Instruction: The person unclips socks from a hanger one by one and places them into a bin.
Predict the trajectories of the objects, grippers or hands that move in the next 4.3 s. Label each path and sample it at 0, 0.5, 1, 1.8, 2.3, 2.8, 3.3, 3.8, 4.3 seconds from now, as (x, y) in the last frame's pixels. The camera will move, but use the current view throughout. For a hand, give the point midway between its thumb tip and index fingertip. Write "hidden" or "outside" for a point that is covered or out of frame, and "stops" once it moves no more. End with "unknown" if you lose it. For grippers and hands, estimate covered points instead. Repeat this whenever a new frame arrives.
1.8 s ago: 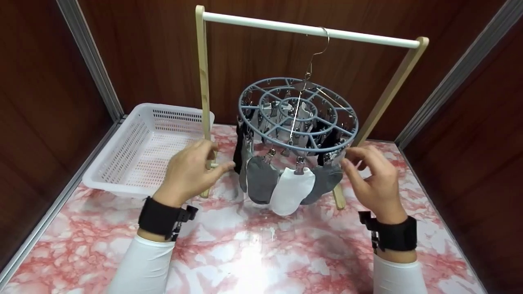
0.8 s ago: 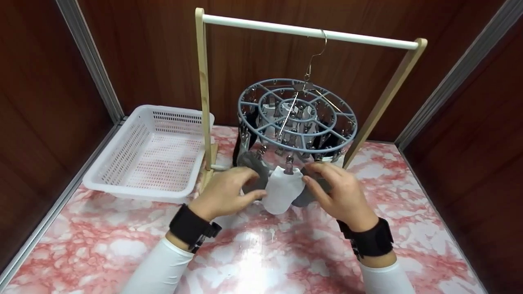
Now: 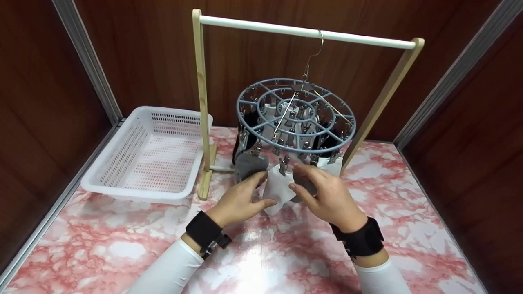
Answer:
white sock: (279, 189) (280, 194) (284, 206) (283, 207) (285, 203) (285, 206) (276, 218) stops
left hand: (275, 183) (283, 192) (288, 201) (291, 208) (291, 207) (287, 214) stops
right hand: (298, 174) (296, 174) (298, 171) (301, 167) (307, 167) stops

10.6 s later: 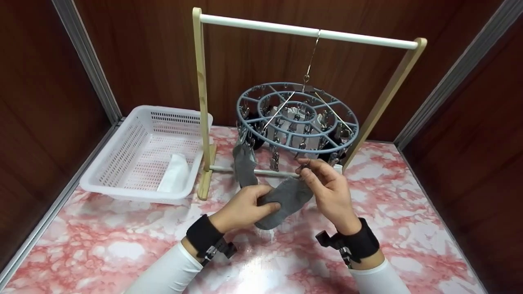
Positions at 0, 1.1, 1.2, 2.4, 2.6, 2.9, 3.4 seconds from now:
gray sock: (283, 203) (275, 210) (275, 209) (270, 207) (266, 204) (250, 190) (187, 153)
left hand: (282, 203) (281, 205) (280, 205) (278, 202) (273, 199) (258, 180) (194, 140)
right hand: (305, 166) (307, 166) (306, 167) (333, 153) (338, 147) (337, 147) (333, 149)

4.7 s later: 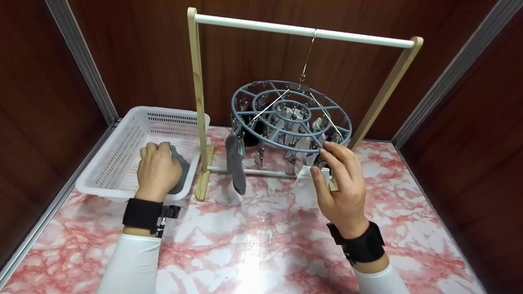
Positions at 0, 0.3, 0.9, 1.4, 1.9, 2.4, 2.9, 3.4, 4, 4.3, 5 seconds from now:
white sock: (307, 186) (307, 186) (307, 186) (272, 191) (275, 194) (279, 200) (280, 200) (281, 201) (280, 200) (280, 202) (271, 213)
left hand: (177, 150) (214, 167) (268, 177) (273, 183) (278, 198) (279, 206) (282, 203) (281, 205) (278, 207) (274, 208) (278, 208)
right hand: (321, 156) (334, 153) (330, 149) (330, 151) (327, 161) (302, 163) (306, 162) stops

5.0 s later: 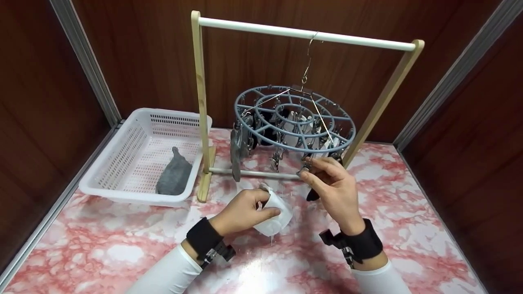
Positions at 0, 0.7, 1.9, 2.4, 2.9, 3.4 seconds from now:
white sock: (274, 214) (273, 213) (180, 162) (179, 167) (176, 171) (159, 145)
left hand: (280, 210) (278, 207) (183, 147) (177, 149) (169, 160) (184, 145)
right hand: (309, 165) (336, 153) (330, 152) (328, 152) (326, 154) (332, 154)

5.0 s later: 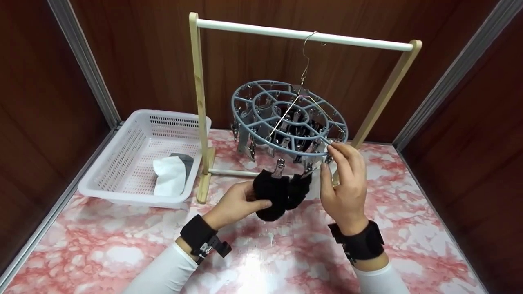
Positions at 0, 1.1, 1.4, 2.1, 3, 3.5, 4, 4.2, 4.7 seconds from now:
black sock: (270, 195) (282, 206) (285, 209) (286, 207) (282, 216) (282, 215) (280, 213) (278, 209) (243, 180)
left hand: (275, 195) (288, 206) (290, 210) (287, 212) (283, 214) (283, 213) (281, 212) (277, 208) (248, 174)
right hand: (331, 152) (305, 165) (303, 165) (306, 169) (310, 167) (310, 164) (337, 152) (338, 148) (334, 148)

